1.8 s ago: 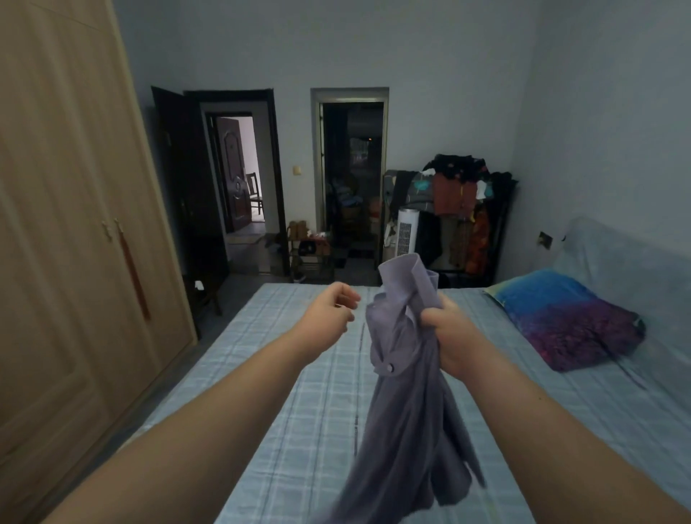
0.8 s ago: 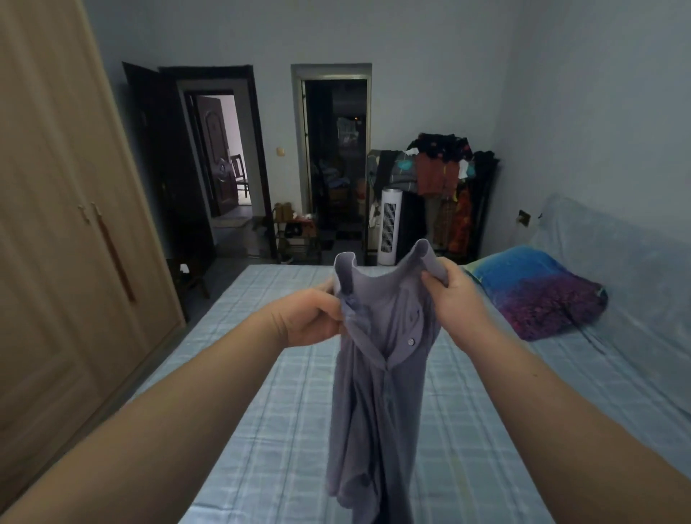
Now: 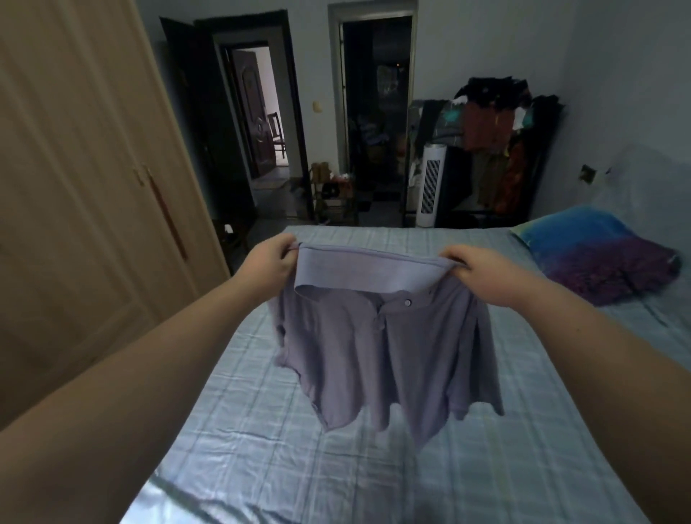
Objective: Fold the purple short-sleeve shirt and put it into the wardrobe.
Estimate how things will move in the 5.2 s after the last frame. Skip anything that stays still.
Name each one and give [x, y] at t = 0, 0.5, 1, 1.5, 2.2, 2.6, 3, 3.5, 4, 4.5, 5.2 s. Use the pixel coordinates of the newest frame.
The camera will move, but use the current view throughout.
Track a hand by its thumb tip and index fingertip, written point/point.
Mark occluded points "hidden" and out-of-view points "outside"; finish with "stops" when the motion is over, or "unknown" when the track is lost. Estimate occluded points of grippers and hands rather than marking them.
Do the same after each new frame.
purple short-sleeve polo shirt: [387, 340] [281, 370] [209, 416] [204, 412] [214, 396] [231, 407] [322, 420] [434, 417] [412, 405] [410, 411] [408, 413]
left hand: [297, 249]/[289, 260] [252, 198]/[234, 224] [206, 232]/[177, 239] [181, 224]/[174, 233] [182, 256]/[179, 260] [177, 284]/[170, 284] [259, 266]/[267, 285] [353, 315]/[350, 324] [364, 323]/[362, 330] [362, 340]/[356, 341] [378, 358]/[387, 351]
right hand: [447, 266]/[436, 264] [420, 269]/[423, 272] [392, 290]/[385, 290] [376, 263]/[381, 270] [436, 256]/[418, 257] [468, 262]/[465, 268] [509, 293]/[517, 297] [488, 324]/[488, 329] [460, 339]/[460, 343] [452, 350]/[455, 351] [429, 352]/[428, 347]

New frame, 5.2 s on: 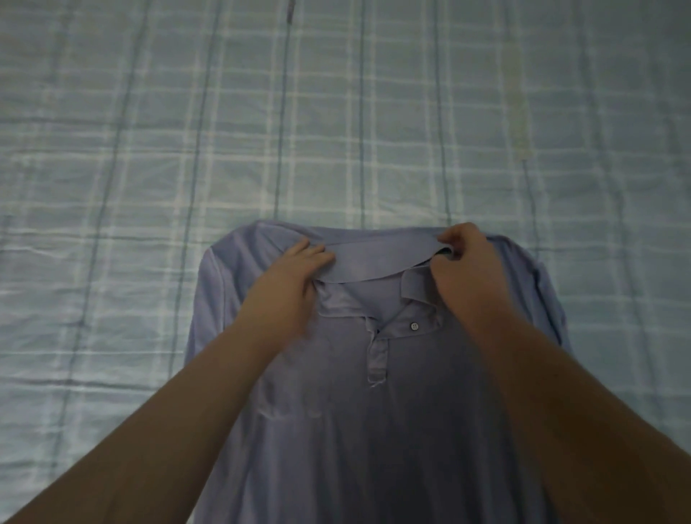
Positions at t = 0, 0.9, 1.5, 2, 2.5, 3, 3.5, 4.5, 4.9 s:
purple short-sleeve polo shirt: [378, 416] [380, 423] [380, 418] [385, 415] [385, 415] [381, 418] [363, 424] [340, 380] [349, 393]
left hand: [298, 281]/[323, 254] [283, 294]/[313, 258] [284, 281]/[307, 238] [345, 294]/[340, 253] [315, 287]/[317, 253] [201, 310]/[216, 267] [164, 301]/[177, 298] [87, 357]/[89, 364] [98, 354]/[103, 385]
right hand: [441, 255]/[441, 244] [474, 277]/[452, 260] [478, 289]/[466, 260] [414, 295]/[419, 253] [410, 290]/[415, 244] [235, 342]/[233, 296] [235, 328]/[241, 283] [196, 310]/[211, 265] [192, 318]/[209, 272]

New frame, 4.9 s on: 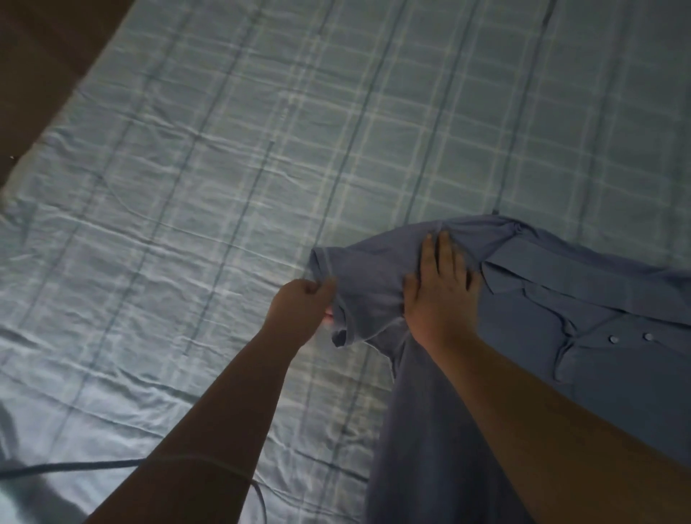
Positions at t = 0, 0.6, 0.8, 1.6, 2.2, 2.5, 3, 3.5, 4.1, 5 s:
purple short-sleeve polo shirt: [551, 384] [563, 411] [572, 410] [563, 453] [563, 453] [571, 460] [611, 462] [615, 463] [603, 464] [543, 444]
left hand: [338, 279]/[327, 304] [360, 307]/[371, 276] [448, 322]/[462, 283] [466, 415]/[449, 363] outside outside outside outside outside [654, 462]/[650, 458]
right hand: [412, 273]/[432, 239] [415, 313]/[429, 279] [491, 316]/[503, 286] [496, 333]/[499, 298] outside outside outside outside outside [681, 347]/[661, 341]

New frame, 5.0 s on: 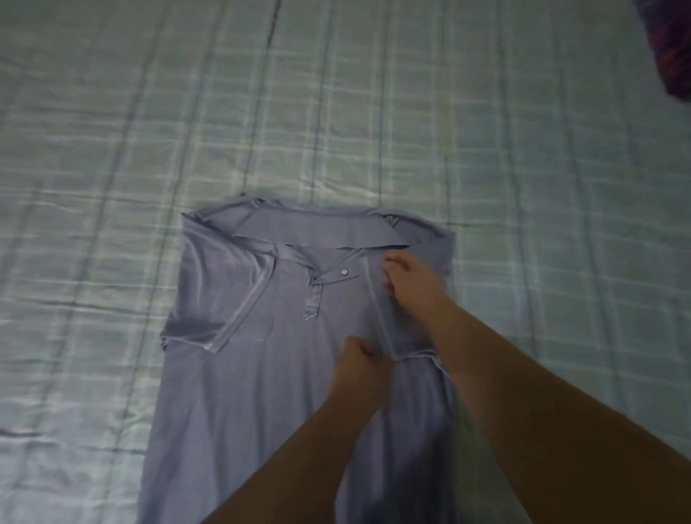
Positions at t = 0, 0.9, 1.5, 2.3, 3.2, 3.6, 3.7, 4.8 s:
purple short-sleeve polo shirt: [306, 373] [306, 394] [293, 483] outside [304, 349] [311, 336] [310, 334] [317, 334]
left hand: [380, 358]/[374, 354] outside/[140, 498] outside outside [161, 242]/[165, 241] [194, 251]/[176, 228] [203, 260]/[199, 223] [322, 286]/[318, 251]
right hand: [388, 262]/[380, 262] outside outside outside [472, 258]/[477, 258] [459, 258]/[465, 249] [446, 263]/[453, 248] [335, 288]/[341, 257]

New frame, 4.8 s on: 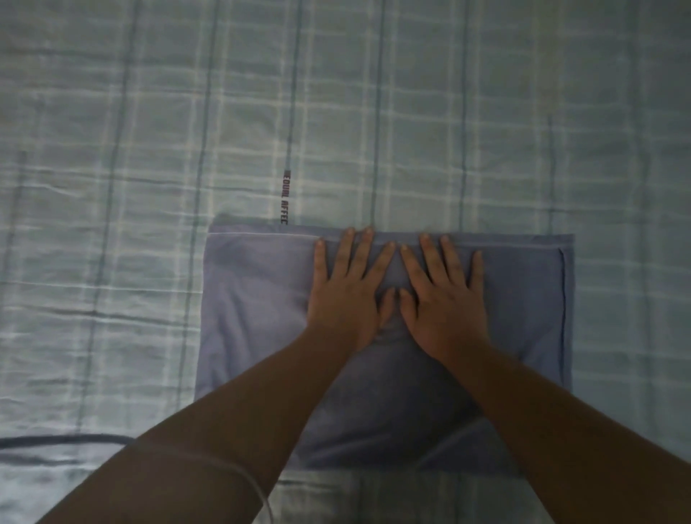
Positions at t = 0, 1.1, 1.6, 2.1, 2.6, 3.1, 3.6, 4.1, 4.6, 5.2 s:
purple short-sleeve polo shirt: [385, 351] [385, 351] [385, 351] [385, 351] [391, 347] [360, 365] [292, 356] [283, 352] stops
left hand: [390, 289]/[383, 245] [277, 409]/[267, 362] [423, 366]/[412, 333] [598, 292]/[533, 252] [539, 277]/[529, 271] [477, 251]/[472, 260] [225, 255]/[208, 265] [180, 299]/[177, 275] [268, 458]/[268, 394] [223, 458]/[258, 402]
right hand: [404, 290]/[410, 251] [485, 416]/[496, 369] [550, 458]/[562, 423] [542, 441]/[562, 427] [528, 468]/[545, 449] [440, 490]/[457, 441] [214, 487]/[208, 437] [186, 513]/[164, 462] [321, 461]/[328, 403] [361, 466]/[341, 414]

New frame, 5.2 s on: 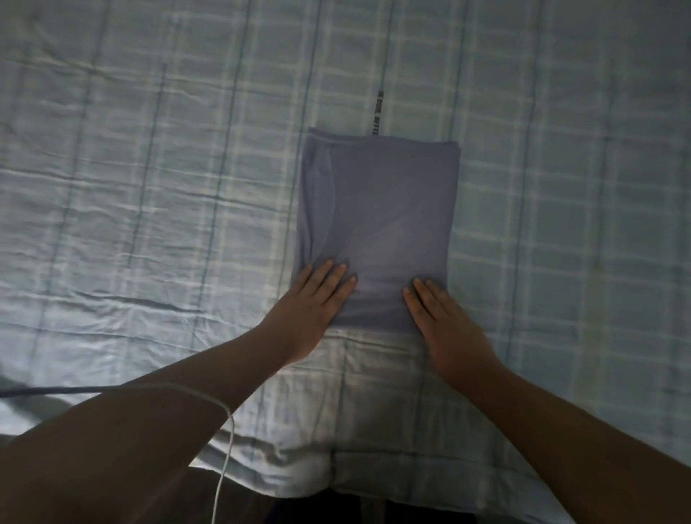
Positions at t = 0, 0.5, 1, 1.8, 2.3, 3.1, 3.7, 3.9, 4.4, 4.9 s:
purple short-sleeve polo shirt: [377, 232] [386, 292] [388, 251] [391, 230] [385, 243] [398, 248] [577, 523] hidden hidden hidden
left hand: [321, 313]/[349, 274] [336, 384]/[364, 342] [312, 256]/[313, 246] [348, 210]/[332, 181] [346, 251]/[337, 219] [348, 229]/[351, 243] [135, 357]/[134, 356] unknown
right hand: [433, 325]/[413, 293] [448, 391]/[423, 357] [470, 239]/[460, 234] [447, 212]/[463, 181] [426, 244]/[441, 211] [474, 237]/[468, 253] outside unknown

